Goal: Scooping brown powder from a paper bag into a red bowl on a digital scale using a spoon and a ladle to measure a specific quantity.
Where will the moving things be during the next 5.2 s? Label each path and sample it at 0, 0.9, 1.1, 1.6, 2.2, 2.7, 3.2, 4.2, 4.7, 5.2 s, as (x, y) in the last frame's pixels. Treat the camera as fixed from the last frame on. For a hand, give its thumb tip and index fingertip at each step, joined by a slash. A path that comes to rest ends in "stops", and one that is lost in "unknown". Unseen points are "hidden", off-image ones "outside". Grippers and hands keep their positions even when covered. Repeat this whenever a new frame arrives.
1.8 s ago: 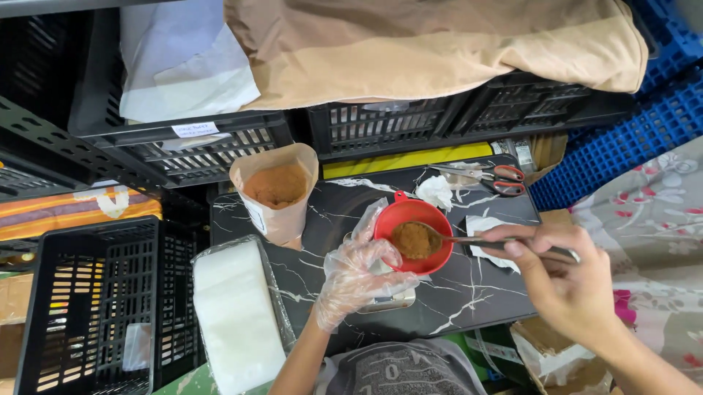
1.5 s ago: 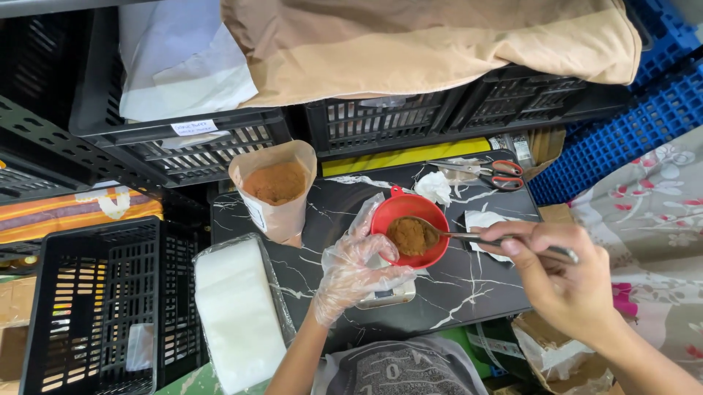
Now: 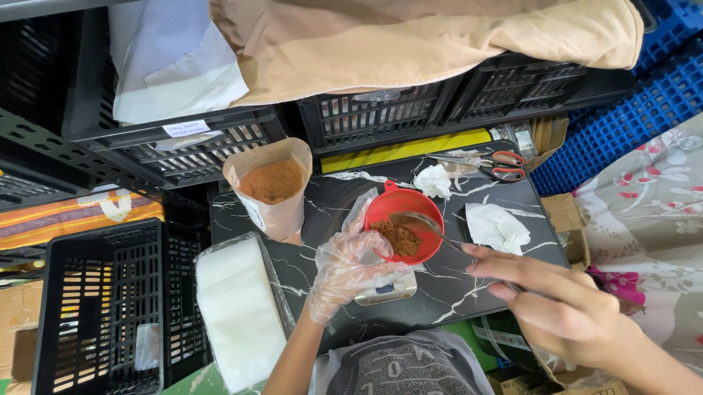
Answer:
metal spoon: (459, 247) (451, 238) (441, 259) (438, 259) (444, 260) (441, 260) (451, 260) (470, 245) (457, 267) (452, 268)
right hand: (500, 293)/(522, 309) (481, 283)/(490, 294) (477, 299)/(492, 308) (472, 302)/(491, 313) (470, 291)/(500, 312) (478, 291)/(473, 292) (492, 294)/(506, 309) (509, 282)/(524, 294) (497, 315)/(484, 289) (490, 319)/(481, 290)

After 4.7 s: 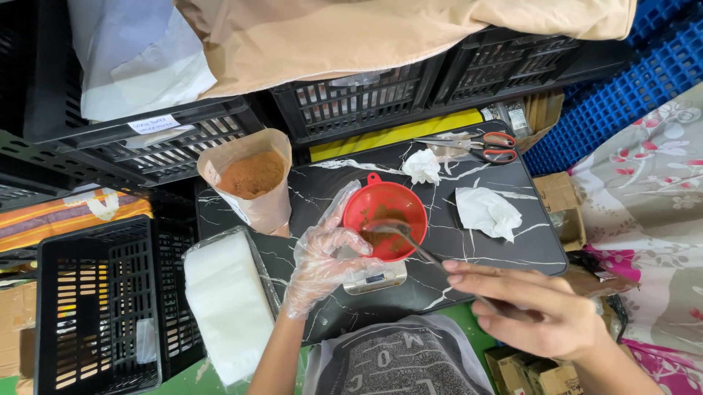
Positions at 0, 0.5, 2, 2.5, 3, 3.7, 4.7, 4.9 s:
metal spoon: (435, 261) (429, 262) (439, 211) (483, 193) (428, 208) (449, 190) (424, 205) (438, 193)
right hand: (475, 309)/(462, 283) (468, 313)/(458, 285) (470, 256)/(475, 253) (476, 231)/(467, 223) (444, 226)/(435, 228) (451, 219)/(440, 223) (442, 225)/(432, 231) (446, 221)/(437, 227)

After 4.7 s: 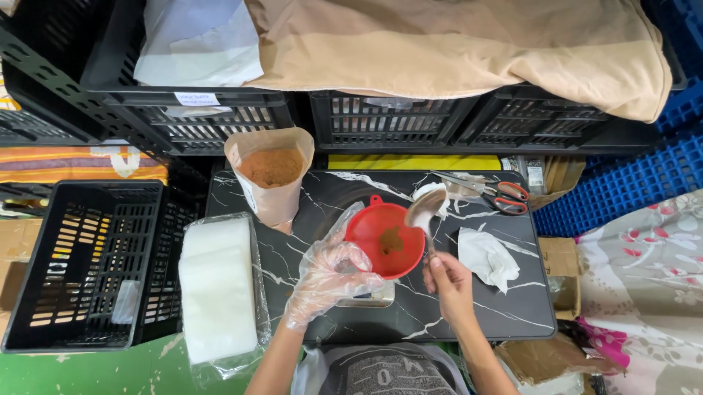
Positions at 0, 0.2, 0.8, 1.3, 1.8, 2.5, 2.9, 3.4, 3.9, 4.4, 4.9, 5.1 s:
metal spoon: (427, 232) (444, 224) (427, 236) (426, 240) (350, 149) (279, 151) (303, 153) (307, 156) (408, 166) (434, 242) (438, 254) (429, 244)
red plastic funnel: (384, 240) (384, 239) (382, 249) (380, 249) (379, 243) (375, 235) (371, 234) (375, 238) stops
left hand: (381, 280)/(365, 265) (378, 283)/(362, 268) (383, 291)/(367, 273) (385, 292)/(368, 275) (377, 287)/(360, 279) (368, 274)/(356, 260) (366, 277)/(353, 259) (374, 279)/(360, 267) (372, 279)/(357, 271) stops
right hand: (440, 255)/(430, 259) (445, 252)/(435, 256) (442, 255)/(433, 257) (444, 258)/(435, 260) (395, 160)/(400, 167) (298, 143)/(298, 154) (320, 147)/(328, 152) (325, 152)/(328, 155) (434, 168)/(431, 167) (495, 253)/(469, 241) (494, 260)/(464, 254) (483, 248)/(451, 247)

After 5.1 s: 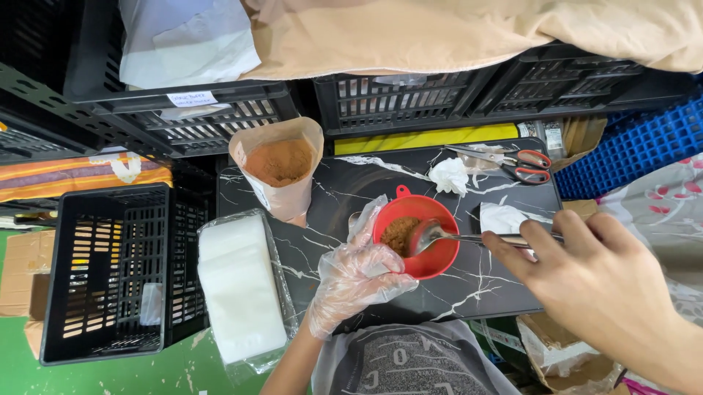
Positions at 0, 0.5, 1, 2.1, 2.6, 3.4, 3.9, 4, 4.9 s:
metal spoon: (472, 238) (472, 225) (482, 243) (471, 229) (496, 246) (481, 238) (475, 238) (481, 228) (472, 204)
left hand: (413, 281)/(396, 277) (419, 282)/(400, 275) (420, 281)/(400, 272) (419, 280)/(397, 270) (424, 285)/(399, 268) (420, 279)/(400, 271) (422, 283)/(400, 273) (420, 282)/(396, 273) (417, 278)/(406, 260)
right hand: (534, 239)/(497, 240) (549, 224)/(506, 230) (546, 247)/(514, 245) (529, 225)/(493, 228) (558, 254)/(526, 250) (543, 239)/(508, 239) (541, 241)/(504, 238) (552, 231)/(511, 230) (478, 227)/(467, 216)

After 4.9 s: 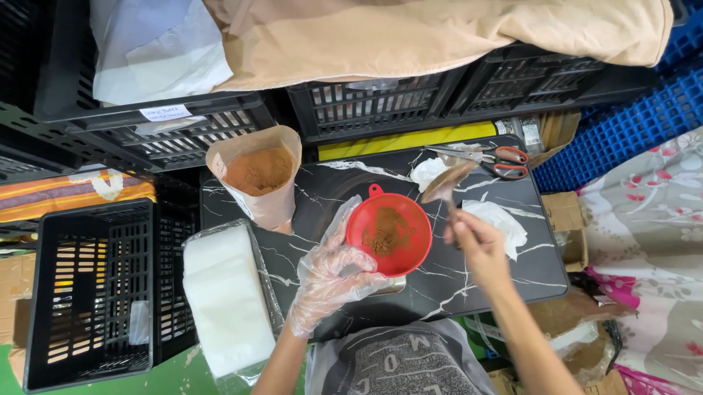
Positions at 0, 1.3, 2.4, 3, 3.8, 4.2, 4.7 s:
metal spoon: (449, 203) (423, 217) (435, 216) (442, 210) (472, 195) (478, 191) (409, 169)
red plastic funnel: (389, 234) (384, 239) (380, 239) (379, 238) (366, 229) (332, 219) (331, 221)
left hand: (392, 279)/(381, 262) (381, 284)/(370, 267) (374, 285)/(360, 275) (374, 286)/(360, 276) (370, 277)/(349, 263) (331, 269)/(305, 260) (363, 233)/(350, 251)
right hand: (456, 225)/(445, 216) (445, 222)/(437, 217) (444, 229)/(436, 222) (443, 225)/(433, 223) (473, 212)/(465, 206) (474, 219)/(468, 218) (387, 196)/(402, 205)

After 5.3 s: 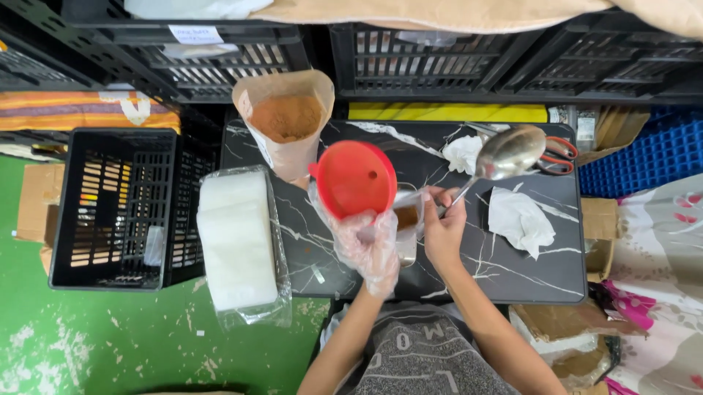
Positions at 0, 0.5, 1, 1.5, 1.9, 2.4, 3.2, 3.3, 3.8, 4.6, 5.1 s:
metal spoon: (479, 177) (448, 190) (462, 191) (480, 188) (462, 158) (324, 100) (315, 104) (317, 104) (330, 108) (357, 109) (486, 177)
red plastic funnel: (356, 181) (372, 152) (360, 157) (356, 177) (272, 196) (227, 214) (221, 190) (221, 190) (240, 194) (264, 176) (388, 191)
left hand: (391, 197)/(380, 214) (405, 193)/(396, 193) (386, 192)/(363, 200) (368, 218)/(340, 213) (290, 239)/(270, 241) (254, 248)/(236, 254) (246, 224)/(225, 226) (247, 225)/(225, 229) (260, 228)/(239, 232) (274, 215)/(249, 212) (368, 233)/(343, 220)
right hand: (427, 195)/(443, 208) (401, 216)/(426, 226) (408, 203)/(436, 221) (437, 197)/(457, 219) (469, 184)/(488, 187) (330, 109)/(330, 119) (322, 102)/(318, 102) (328, 101)/(325, 100) (342, 105)/(340, 101) (386, 109)/(380, 99) (524, 182)/(517, 161)

